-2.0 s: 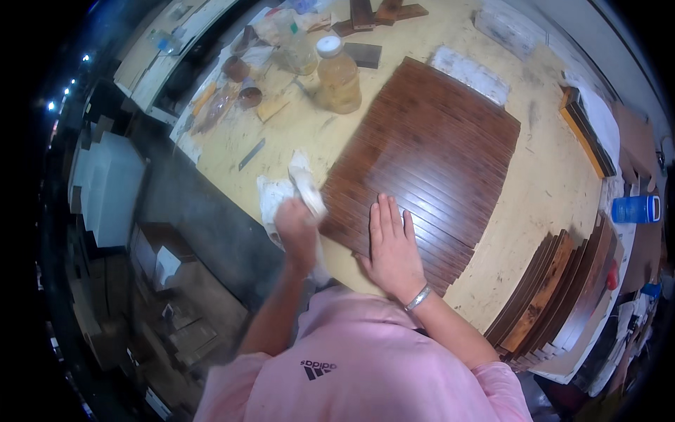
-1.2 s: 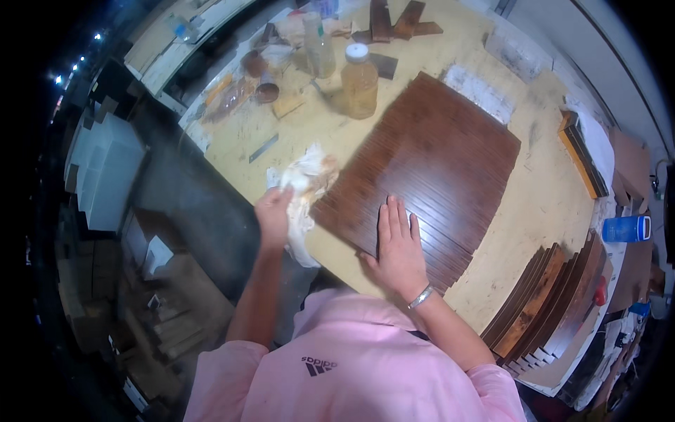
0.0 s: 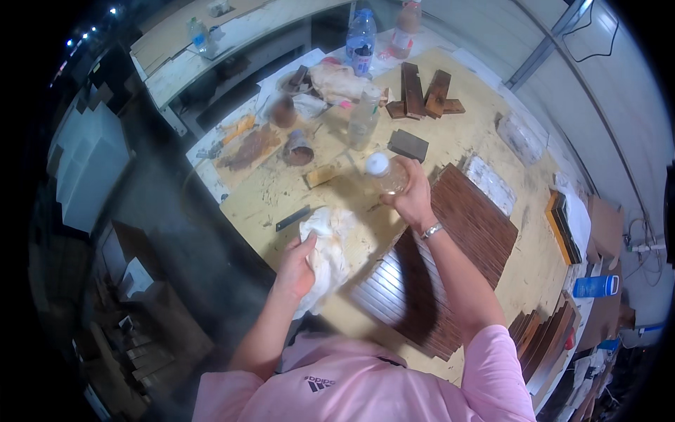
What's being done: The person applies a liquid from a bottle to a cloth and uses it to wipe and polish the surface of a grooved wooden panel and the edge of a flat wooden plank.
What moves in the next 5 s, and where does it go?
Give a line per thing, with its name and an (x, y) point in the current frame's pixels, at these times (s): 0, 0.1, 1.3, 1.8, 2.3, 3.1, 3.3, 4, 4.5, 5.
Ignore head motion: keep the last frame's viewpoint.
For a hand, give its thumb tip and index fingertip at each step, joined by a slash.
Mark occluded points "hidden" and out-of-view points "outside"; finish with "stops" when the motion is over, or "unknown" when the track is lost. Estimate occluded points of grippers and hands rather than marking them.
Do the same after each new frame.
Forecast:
stained white cloth: (327, 248) (329, 247) (328, 246) (338, 258) (331, 261) (343, 250) (340, 247) (349, 253) (345, 247) (346, 259)
white-capped bottle of amber liquid: (388, 177) (381, 186) (402, 190) (404, 199) stops
batch of brown wooden planks (grooved panel): (406, 301) (406, 301) (406, 301) (408, 301) (406, 306) (402, 308) (403, 310) (402, 316) stops
left hand: (313, 234)/(323, 226) (314, 232)/(324, 224) (319, 264)/(328, 263) (344, 297)/(347, 286) (344, 295)/(338, 299) (345, 290)/(342, 285) (351, 283)/(344, 281) (355, 288)/(357, 275) (346, 275)/(346, 264) (359, 300)/(362, 287)
right hand: (384, 196)/(395, 161) (385, 207)/(388, 169) (384, 203)/(405, 169) (389, 328)/(412, 275) (391, 332)/(406, 295) (390, 332)/(406, 297) (389, 331)/(406, 296) (388, 333)/(412, 299) (384, 338)/(411, 301) (384, 343)/(414, 302)

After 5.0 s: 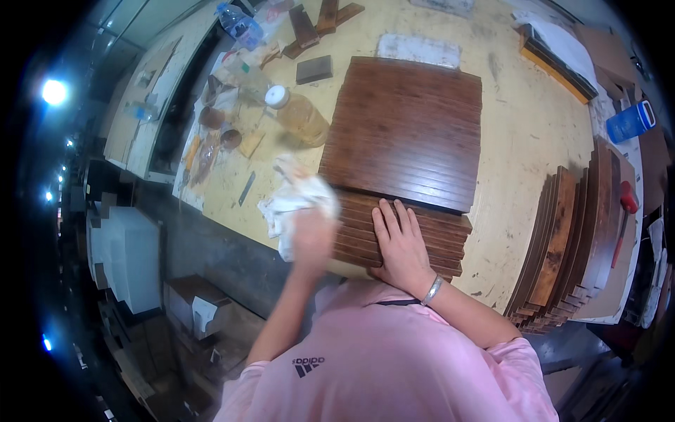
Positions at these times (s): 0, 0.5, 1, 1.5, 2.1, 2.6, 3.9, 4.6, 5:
stained white cloth: (297, 198) (317, 199) (296, 194) (288, 210) (289, 211) (288, 210) (280, 217) (314, 215) (317, 208)
left hand: (330, 231)/(329, 218) (351, 234)/(347, 230) (311, 229)/(311, 222) (299, 239)/(310, 241) (305, 238)/(317, 239) (306, 239)/(315, 237) (260, 233)/(270, 224) (363, 249)/(360, 243) (358, 239)/(356, 231)
right hand: (375, 268)/(378, 210) (374, 265)/(380, 210) (373, 265)/(380, 210) (374, 265)/(379, 209) (375, 265)/(379, 207) (448, 259)/(477, 227) (393, 271)/(401, 221) (395, 265)/(402, 221) (397, 265)/(404, 221)

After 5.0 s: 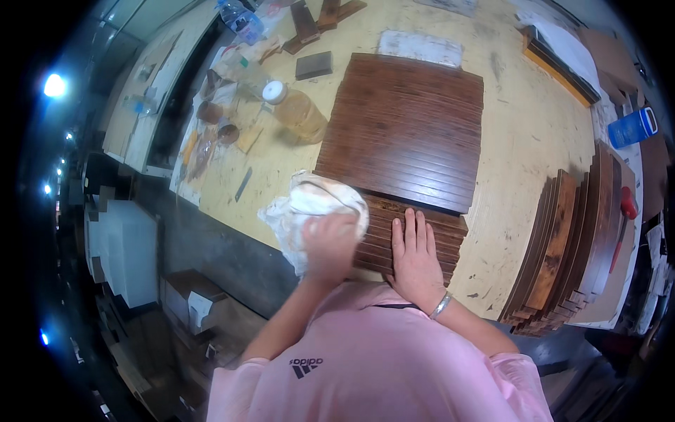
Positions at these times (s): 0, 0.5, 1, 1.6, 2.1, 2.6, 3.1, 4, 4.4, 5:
stained white cloth: (311, 207) (281, 193) (274, 201) (295, 183) (290, 164) (302, 173) (294, 159) stops
batch of brown wooden planks (grooved panel): (384, 236) (379, 232) (382, 233) (385, 222) (383, 220) (380, 223) stops
left hand: (353, 239)/(351, 231) (292, 223)/(294, 213) (258, 209)/(261, 205) (343, 179)/(341, 182) (309, 183)/(305, 187) (329, 199)/(324, 198) (310, 177)/(310, 175) (312, 180)/(308, 177) (311, 180)/(310, 179) (303, 179)/(298, 178)
right hand: (392, 265)/(400, 221) (389, 267)/(397, 220) (390, 268)/(397, 216) (378, 251)/(400, 182) (377, 261)/(396, 195) (372, 272)/(390, 204) unknown

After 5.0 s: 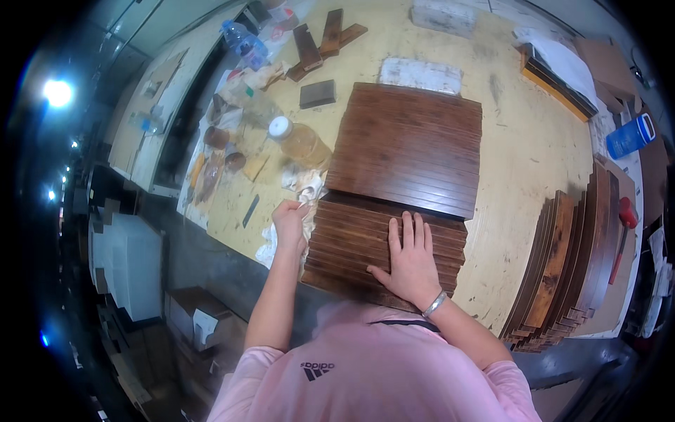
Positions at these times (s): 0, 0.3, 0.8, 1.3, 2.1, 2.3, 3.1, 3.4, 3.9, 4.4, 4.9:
stained white cloth: (304, 191) (304, 192) (317, 189) (297, 213) (297, 213) (297, 213) (311, 151) (366, 186) (357, 184) stops
white-capped bottle of amber liquid: (302, 145) (302, 145) (302, 145) (302, 145) (300, 127) (283, 108) stops
left hand: (310, 206)/(305, 206) (311, 206)/(309, 201) (317, 214)/(315, 207) (312, 180)/(286, 155) (316, 141)/(297, 124) (296, 126)/(280, 116) (307, 142)/(308, 135) (357, 166)/(358, 157) (353, 116)/(350, 119) (350, 130)/(350, 133) (331, 137)/(329, 141)
right hand: (375, 267)/(397, 219) (373, 268)/(396, 220) (375, 272)/(396, 222) (375, 296)/(381, 249) (416, 301)/(402, 264) (415, 286)/(403, 252) (452, 232)/(486, 206) (459, 179)/(487, 153) (451, 151)/(473, 130) stops

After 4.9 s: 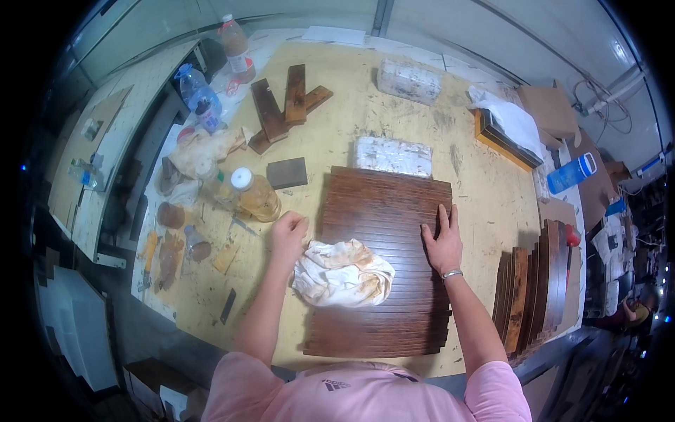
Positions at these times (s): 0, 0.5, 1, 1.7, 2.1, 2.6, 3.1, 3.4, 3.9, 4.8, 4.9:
stained white cloth: (343, 273) (343, 273) (355, 205) (313, 234) (280, 273) (292, 289) (287, 299) (342, 262) (286, 278) stops
flat brown wooden plank: hidden hidden hidden hidden hidden (370, 349) (359, 349) (372, 321) (393, 292) (349, 316) (340, 316)
left hand: (305, 222)/(303, 227) (309, 285)/(301, 255) (373, 220)/(382, 197) (308, 253)/(322, 234) (270, 269)/(272, 260) (282, 281)/(287, 272) (291, 323)/(293, 308) (321, 267)/(326, 246) (342, 282)/(333, 257) (229, 259)/(223, 250) (232, 257)/(224, 247)
right hand: (425, 227)/(443, 205) (432, 229)/(448, 205) (458, 221)/(440, 209) (436, 185)/(434, 178) (436, 309)/(451, 289) (398, 359)/(401, 353) (397, 363)/(403, 358) (399, 346)/(402, 348) (415, 329)/(420, 327) (356, 347)/(357, 338) (348, 347)/(349, 340)

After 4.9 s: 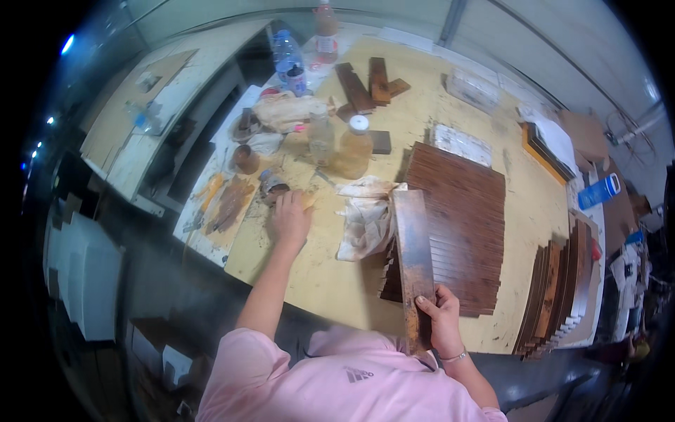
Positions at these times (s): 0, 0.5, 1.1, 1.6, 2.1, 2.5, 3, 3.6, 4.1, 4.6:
stained white cloth: (366, 219) (366, 219) (366, 219) (366, 219) (366, 219) (366, 219) (366, 219) (366, 219) (366, 219) (376, 203)
flat brown wooden plank: (415, 266) (416, 244) (453, 207) (452, 210) (474, 208) (438, 229) (432, 255) (444, 255) (430, 272) (452, 260)
small yellow sanding block: (308, 199) (384, 202) (418, 305) (421, 302) (423, 295) (416, 207) (386, 185) (453, 252) (381, 174) (313, 203)
left hand: (305, 207)/(300, 197) (385, 224)/(384, 200) (408, 306)/(419, 289) (412, 299)/(423, 284) (415, 303)/(425, 286) (413, 223)/(418, 205) (382, 193)/(378, 173) (450, 263)/(453, 248) (380, 188)/(374, 174) (369, 232)/(371, 211)
right hand: (417, 297)/(418, 291) (433, 270)/(430, 273) (460, 225)/(456, 229) (461, 231)/(457, 233) (476, 225)/(471, 227) (449, 250)/(444, 251) (450, 280)/(445, 283) (440, 267)/(425, 278) (435, 293)/(422, 304) (455, 281)/(437, 288)

